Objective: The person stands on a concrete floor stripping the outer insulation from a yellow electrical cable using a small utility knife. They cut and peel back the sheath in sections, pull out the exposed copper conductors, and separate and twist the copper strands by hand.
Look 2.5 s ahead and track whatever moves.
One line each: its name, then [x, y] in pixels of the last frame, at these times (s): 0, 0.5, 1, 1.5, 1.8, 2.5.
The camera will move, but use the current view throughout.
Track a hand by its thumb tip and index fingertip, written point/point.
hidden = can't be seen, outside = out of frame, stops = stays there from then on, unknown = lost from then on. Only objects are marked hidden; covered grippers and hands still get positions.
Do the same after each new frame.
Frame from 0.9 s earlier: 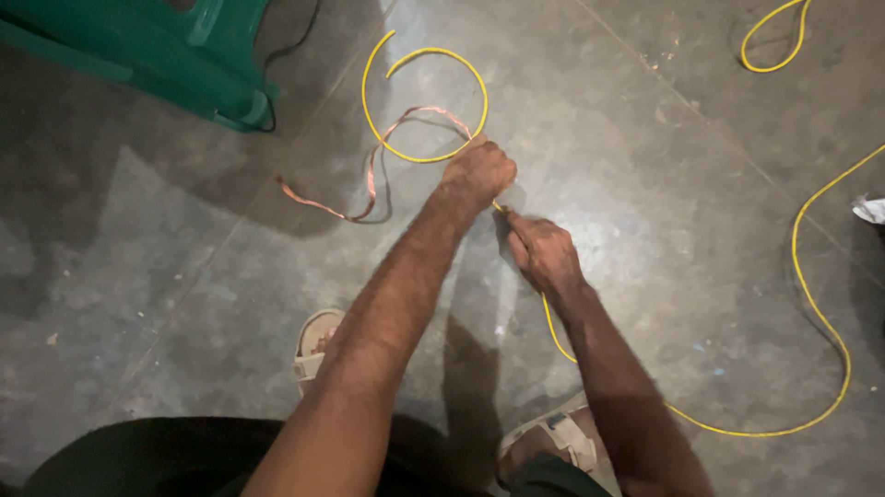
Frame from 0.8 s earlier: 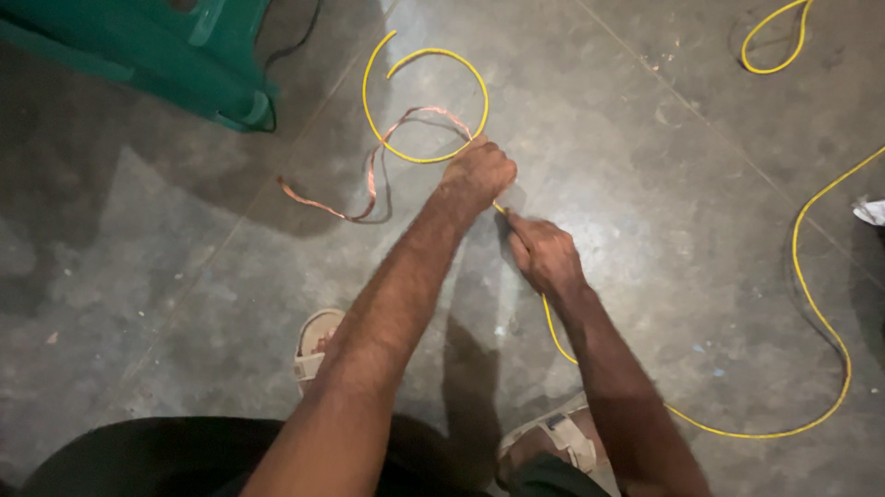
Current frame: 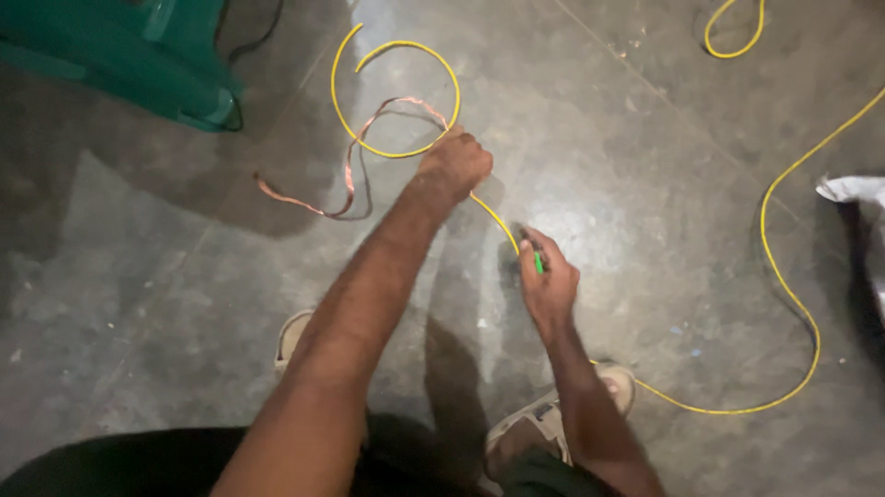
long yellow cable with exposed copper end: [509, 235] [541, 255] [663, 363] [612, 325] [586, 330] [562, 385]
green utility knife: [535, 255] [574, 286] [586, 323] stops
left hand: [468, 172]/[470, 173] [461, 182]/[464, 176] [595, 241]/[592, 228] [532, 231]/[509, 225] [523, 305]/[528, 300] [470, 272]/[474, 178]
right hand: [526, 244]/[530, 229] [566, 280]/[583, 265] [688, 246]/[667, 201] [539, 124]/[552, 135] [647, 49]/[611, 89] [560, 237]/[555, 182]

